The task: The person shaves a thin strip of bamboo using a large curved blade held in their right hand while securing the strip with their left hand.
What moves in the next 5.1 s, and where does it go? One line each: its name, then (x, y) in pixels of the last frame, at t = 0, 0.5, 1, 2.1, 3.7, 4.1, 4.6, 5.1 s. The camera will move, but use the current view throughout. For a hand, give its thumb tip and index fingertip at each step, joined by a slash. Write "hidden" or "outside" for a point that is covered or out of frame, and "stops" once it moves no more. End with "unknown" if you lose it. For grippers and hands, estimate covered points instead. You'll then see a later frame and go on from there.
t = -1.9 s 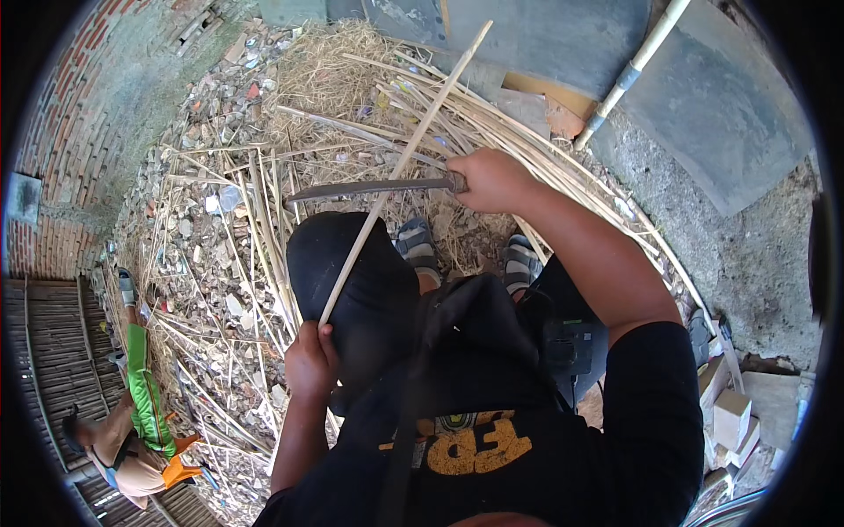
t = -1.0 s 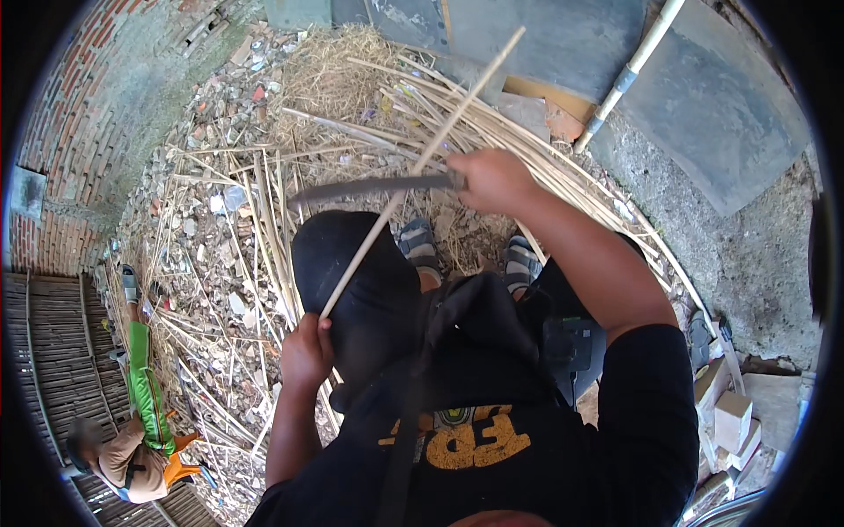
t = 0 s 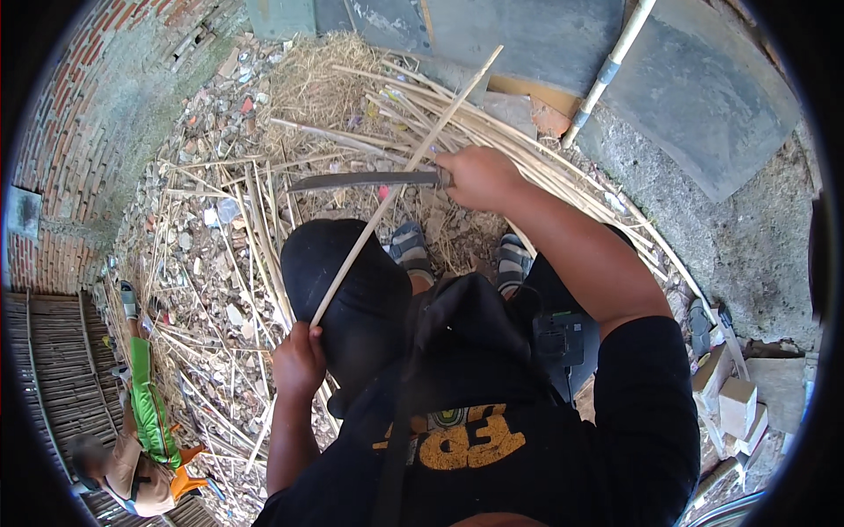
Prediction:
thin bamboo strip: (377, 216) (383, 214) (384, 208) (386, 196) (376, 194) (378, 198) (377, 207) (374, 209)
large curved machete: (389, 178) (417, 144) (405, 140) (445, 128) (509, 94) (406, 147) (392, 192) (414, 133)
left hand: (315, 327)/(308, 336) (319, 323)/(312, 334) (316, 323)/(311, 335) (315, 317)/(311, 331) (293, 353)/(293, 362) (298, 347)/(299, 348) (310, 341)/(311, 346) (312, 332)/(309, 341)
right hand: (457, 183)/(449, 167) (469, 171)/(466, 155) (465, 165)/(461, 148) (484, 149)/(480, 138) (512, 120)/(513, 110) (475, 162)/(471, 147) (458, 188)/(448, 172) (468, 163)/(463, 154)

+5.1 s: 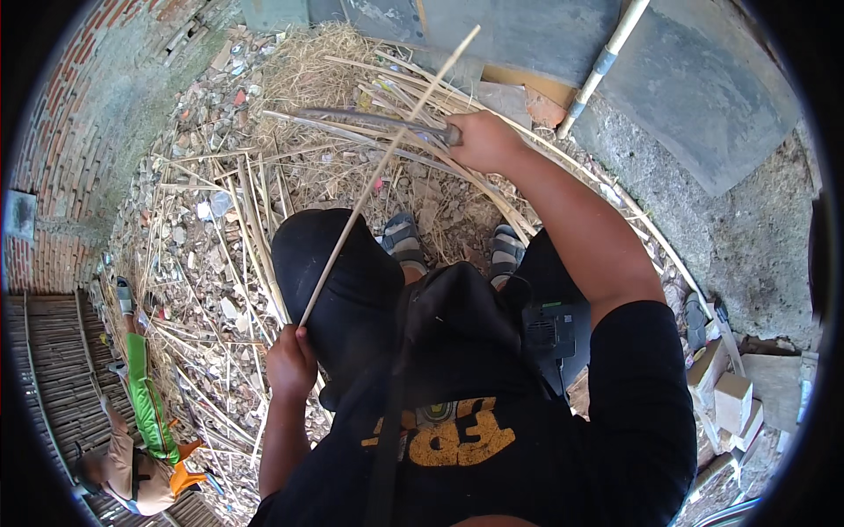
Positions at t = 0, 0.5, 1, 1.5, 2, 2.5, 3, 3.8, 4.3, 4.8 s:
thin bamboo strip: (361, 203) (369, 214) (356, 210) (358, 207) (360, 212) (356, 212) (367, 221) (361, 205) (357, 212) (366, 211)
large curved machete: (400, 125) (386, 139) (370, 188) (381, 166) (404, 148) (397, 138) (374, 188) (402, 132) (418, 117) (391, 123)
right hand: (455, 154)/(450, 144) (448, 167)/(444, 148) (441, 180)/(437, 166) (445, 178)/(439, 162) (457, 170)/(454, 156) (458, 162)/(454, 149) (443, 190)/(434, 170) (452, 158)/(449, 146) (469, 143)/(468, 130) (455, 155)/(453, 137)

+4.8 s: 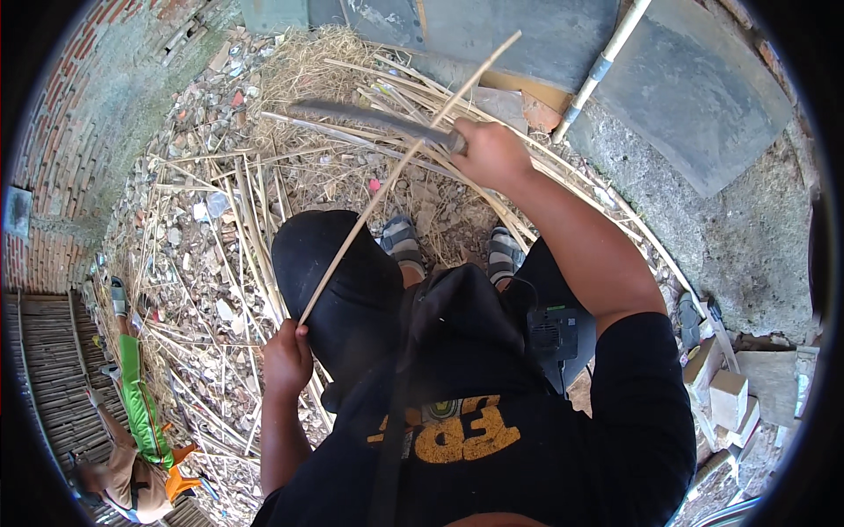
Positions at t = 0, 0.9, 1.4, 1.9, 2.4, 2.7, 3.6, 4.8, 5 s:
thin bamboo strip: (369, 209) (363, 193) (360, 179) (352, 181) (352, 198) (353, 203) (366, 202) (372, 204) (374, 203)
large curved machete: (398, 124) (405, 110) (410, 104) (410, 114) (392, 148) (374, 174) (436, 126) (424, 131) (392, 160)
right hand: (459, 157)/(457, 139) (479, 109)/(469, 88) (490, 103)/(461, 53) (484, 124)/(474, 94) (455, 168)/(448, 149) (442, 180)/(435, 170) (469, 153)/(468, 141) (474, 153)/(470, 143) (457, 175)/(450, 159)

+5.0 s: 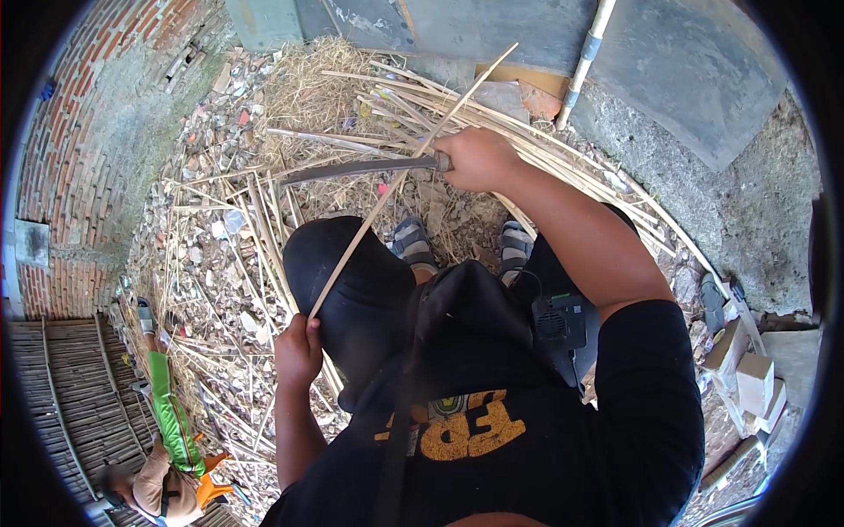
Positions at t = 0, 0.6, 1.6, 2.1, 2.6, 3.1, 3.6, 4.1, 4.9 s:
thin bamboo strip: (376, 208) (371, 201) (369, 206) (374, 202) (369, 202) (381, 202) (388, 188) (392, 179) (353, 241)
large curved machete: (388, 165) (386, 151) (378, 172) (385, 155) (435, 113) (473, 43) (494, 36) (487, 35) (395, 174)
left hand: (314, 317)/(308, 332) (312, 318)/(308, 333) (314, 322)/(308, 336) (316, 318)/(310, 333) (314, 318)/(309, 332) (307, 328)/(302, 338) (314, 335)/(295, 326) (330, 286)/(321, 272) (318, 333)/(315, 341)
right hand: (453, 173)/(445, 158) (448, 168)/(445, 153) (444, 166)/(436, 160) (452, 150)/(445, 140) (467, 131)/(463, 122) (467, 102)/(477, 101) (472, 86)/(482, 83) (471, 89)/(480, 89) (460, 174)/(455, 160)

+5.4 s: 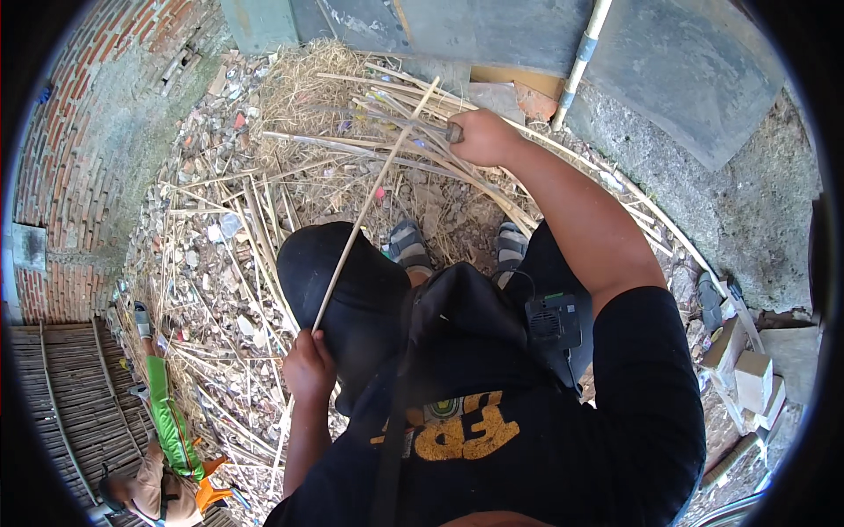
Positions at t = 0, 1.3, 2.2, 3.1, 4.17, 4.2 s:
large curved machete: (419, 125) (448, 128) (395, 137) (388, 142) stops
right hand: (458, 153)/(451, 139) (481, 145)/(479, 136) (452, 160)/(450, 150) (449, 159)/(444, 145) stops

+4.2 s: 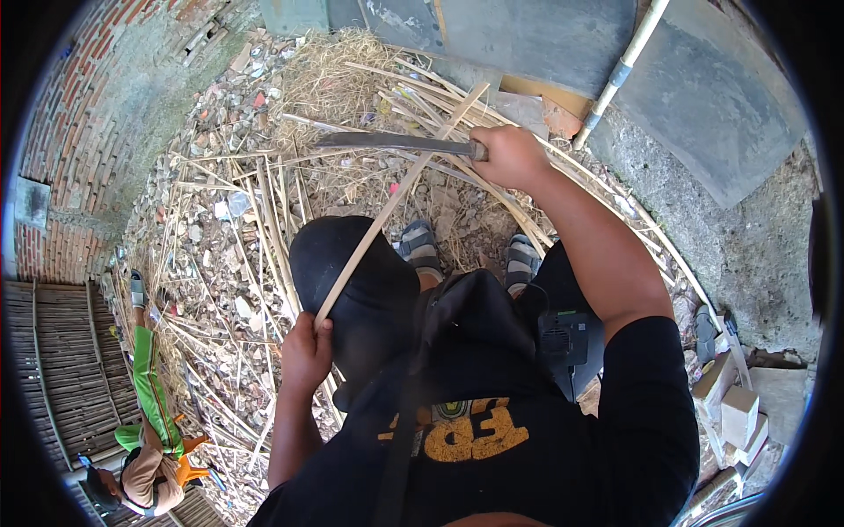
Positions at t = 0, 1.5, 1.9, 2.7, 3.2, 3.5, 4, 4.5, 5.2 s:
thin bamboo strip: (371, 233) (364, 236) (372, 240) (373, 238) (372, 231) (374, 229) (375, 231) (351, 210) (374, 233)
large curved machete: (421, 142) (412, 145) (415, 141) (442, 124) (438, 123) (445, 127) (453, 120) (468, 102) (422, 160)
left hand: (326, 319)/(317, 332) (328, 323)/(320, 341) (329, 322)/(319, 340) (327, 322)/(318, 339) (325, 319)/(315, 338) (328, 318)/(317, 336) (324, 334)/(316, 347) (306, 329)/(306, 344) (322, 322)/(314, 336)
right hand: (480, 163)/(479, 149) (472, 173)/(466, 161) (471, 171)/(469, 158) (490, 152)/(491, 139) (490, 149)/(492, 129) (504, 143)/(507, 126) (498, 144)/(518, 127) (499, 139)/(515, 126) (485, 174)/(486, 156)

